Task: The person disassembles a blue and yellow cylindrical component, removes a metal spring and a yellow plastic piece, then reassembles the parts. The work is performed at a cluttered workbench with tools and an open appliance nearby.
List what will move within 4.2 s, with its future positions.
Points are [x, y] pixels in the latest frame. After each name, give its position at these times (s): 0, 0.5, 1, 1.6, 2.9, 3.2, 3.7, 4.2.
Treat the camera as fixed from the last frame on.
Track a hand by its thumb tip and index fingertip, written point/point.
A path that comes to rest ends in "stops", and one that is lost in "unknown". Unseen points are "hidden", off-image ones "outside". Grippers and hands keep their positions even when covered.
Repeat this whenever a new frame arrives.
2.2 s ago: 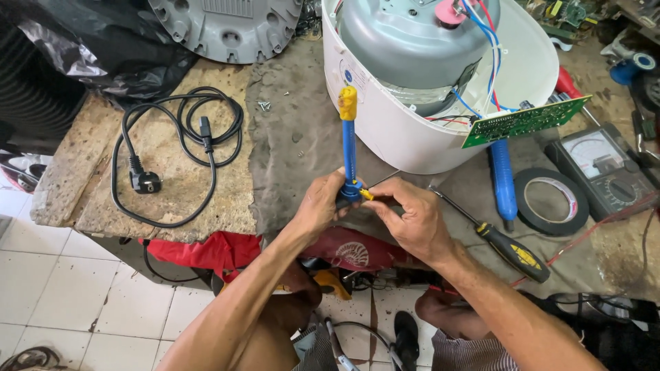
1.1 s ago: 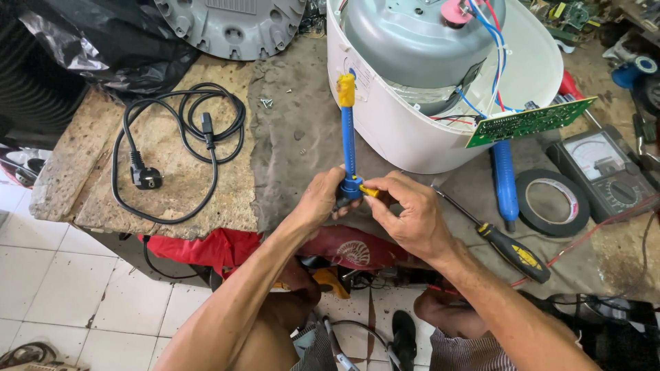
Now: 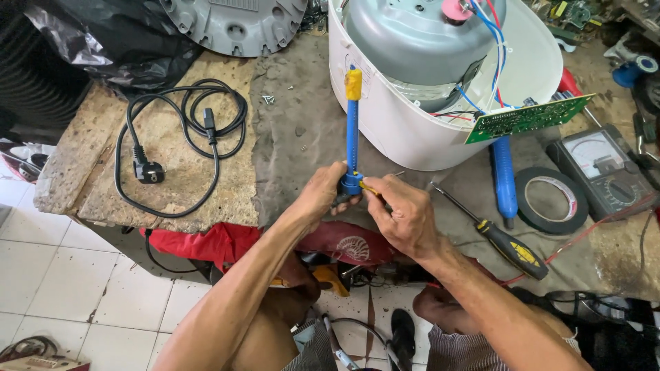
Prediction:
left hand: [350, 166]/[357, 190] [349, 162]/[360, 186] [353, 161]/[353, 183] [365, 167]/[356, 189] [359, 173]/[356, 189] stops
right hand: [368, 188]/[362, 186] [363, 187]/[365, 182] [357, 184]/[355, 183] [364, 191]/[363, 195] [359, 194]/[354, 193] [361, 196]/[356, 190] [346, 207]/[356, 195] [357, 200]/[360, 191]

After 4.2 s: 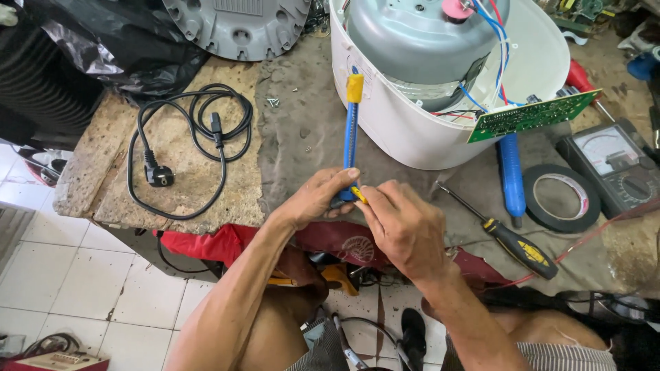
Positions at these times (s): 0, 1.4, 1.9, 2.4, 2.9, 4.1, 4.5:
blue and yellow desoldering pump plunger: [351, 138] [340, 148] [339, 147] [335, 152] [333, 149] [338, 183] [345, 181]
left hand: [359, 172]/[360, 194] [345, 165]/[351, 193] [342, 160]/[350, 190] [332, 158]/[351, 197] [334, 160]/[351, 198] [335, 170]/[363, 189] [338, 170]/[355, 188]
right hand: [361, 200]/[364, 192] [338, 175]/[350, 183] [342, 163]/[353, 178] [349, 157]/[352, 171] [348, 167]/[352, 175] [355, 210]/[368, 202] [356, 206]/[368, 201]

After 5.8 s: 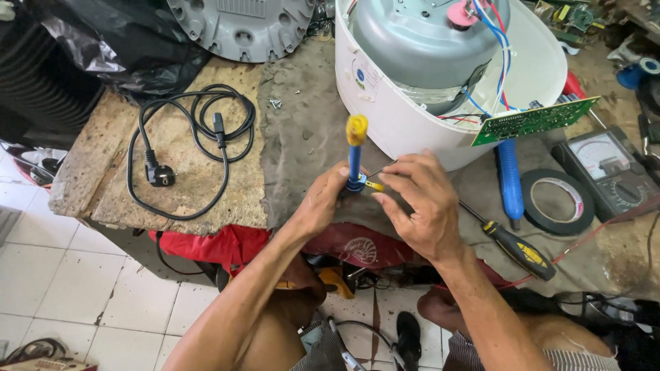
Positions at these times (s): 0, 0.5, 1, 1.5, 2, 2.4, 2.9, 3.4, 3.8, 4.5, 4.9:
blue and yellow desoldering pump plunger: [355, 157] [354, 153] [355, 150] [351, 145] [348, 140] [349, 144] [377, 156] [367, 169] [367, 168] [346, 166] [350, 151]
black and yellow screwdriver: [503, 237] [503, 237] [503, 237] [503, 237] [503, 237] [503, 237] [503, 237] [503, 237] [503, 237] [426, 242] [425, 210]
metal rod with gray piston: [377, 171] [390, 175] [395, 178] [400, 180] [398, 181] [395, 193] hidden hidden hidden [359, 214] [356, 195]
left hand: [348, 169]/[365, 179] [350, 165]/[366, 187] [354, 167]/[368, 189] [358, 168]/[380, 191] [357, 171]/[379, 188] [359, 175]/[380, 192] [360, 176]/[361, 206] [344, 189]/[343, 193] [355, 216]/[350, 190] [339, 220]/[334, 192] [345, 201]/[337, 173]
right hand: [374, 192]/[379, 179] [371, 189]/[373, 187] [374, 190]/[376, 191] [382, 189]/[384, 191] [378, 196]/[385, 200] [376, 208]/[387, 205] [379, 192]/[384, 200] [355, 201]/[361, 203] [360, 197]/[364, 200] [405, 230]/[388, 219] [390, 194]/[375, 193]

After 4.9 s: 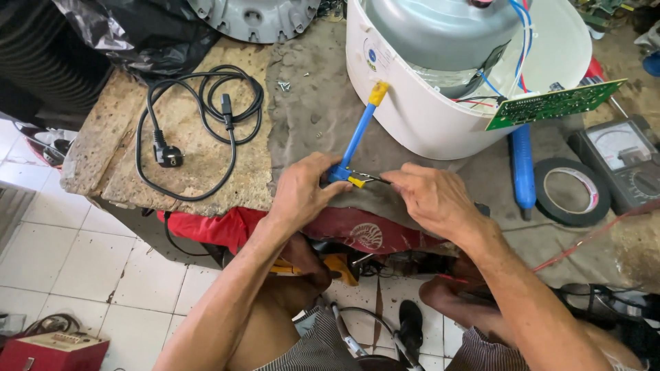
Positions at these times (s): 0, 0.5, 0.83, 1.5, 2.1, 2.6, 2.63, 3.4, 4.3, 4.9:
black and yellow screwdriver: [433, 196] [416, 201] [409, 212] [416, 206] [447, 200] [447, 200] [447, 200] [426, 192] [408, 212] [405, 227]
metal rod with gray piston: [363, 180] [365, 178] [367, 177] [367, 183] [367, 190] [367, 194] [368, 194] [367, 186] stops
left hand: [352, 186]/[344, 157] [353, 187]/[342, 161] [353, 186]/[343, 158] [343, 163]/[343, 159] [352, 175]/[343, 167] [350, 176]/[343, 168] [351, 176]/[344, 166] [351, 165]/[347, 156] stops
right hand: [398, 179]/[382, 178] [381, 189]/[369, 185] [381, 194]/[367, 185] [392, 188]/[379, 186] [350, 156]/[353, 127] [354, 162]/[353, 139] [354, 160]/[354, 138] [406, 180]/[391, 170] [382, 189]/[363, 164] [386, 176]/[373, 145]

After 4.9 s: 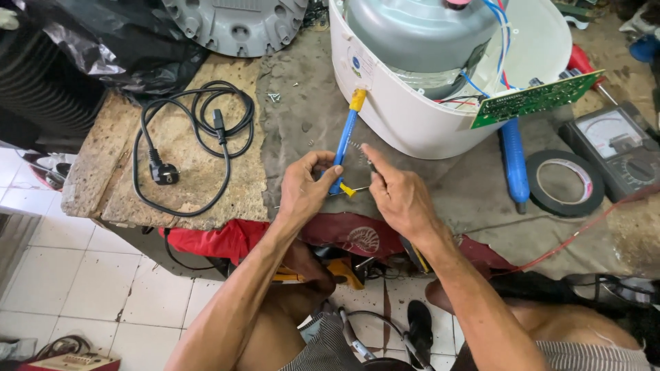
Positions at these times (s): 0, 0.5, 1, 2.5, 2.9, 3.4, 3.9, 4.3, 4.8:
black and yellow screwdriver: [400, 229] [432, 191] stops
thin metal spring: [356, 146] [347, 159] [359, 157] [357, 155] stops
left hand: [341, 170]/[338, 162] [341, 168]/[339, 160] [329, 171]/[340, 160] [346, 197]/[330, 176] [347, 196]/[331, 178] [347, 192]/[332, 169] [333, 168]/[339, 167] stops
right hand: [378, 179]/[363, 150] [399, 168]/[383, 153] [360, 167]/[354, 154] [348, 175]/[352, 181] [347, 174]/[351, 181] [351, 177]/[347, 176] [348, 188]/[340, 174] [353, 185]/[342, 170] [348, 191]/[346, 170]

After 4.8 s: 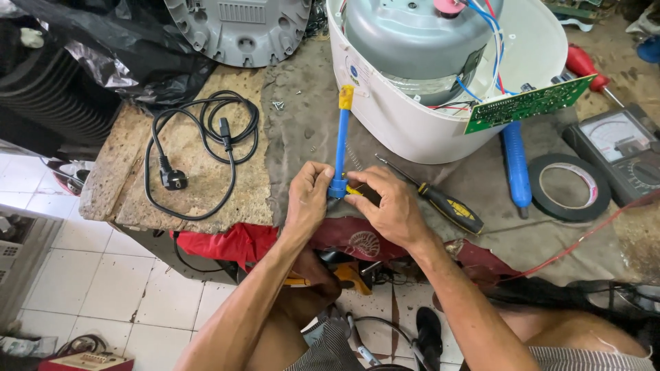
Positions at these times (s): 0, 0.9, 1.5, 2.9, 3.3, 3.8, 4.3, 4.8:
blue and yellow desoldering pump plunger: [341, 142] [343, 140] [352, 147] [334, 134] [343, 134] [346, 135] [352, 136] [351, 133]
black and yellow screwdriver: [435, 197] [435, 197] [435, 197] [435, 197] [444, 192] [435, 224] [428, 219] [429, 218]
left hand: [331, 169]/[337, 176] [329, 168]/[335, 173] [333, 170]/[338, 177] [323, 164]/[332, 169] [332, 161]/[341, 168] [334, 160]/[341, 168] [338, 162]/[345, 167] [339, 161]/[347, 167]
right hand: [347, 196]/[345, 174] [349, 191]/[351, 185] [354, 195]/[355, 194] [360, 202]/[357, 181] [424, 186]/[418, 177] [416, 210]/[391, 189] [404, 200]/[381, 190] [404, 199]/[380, 187]

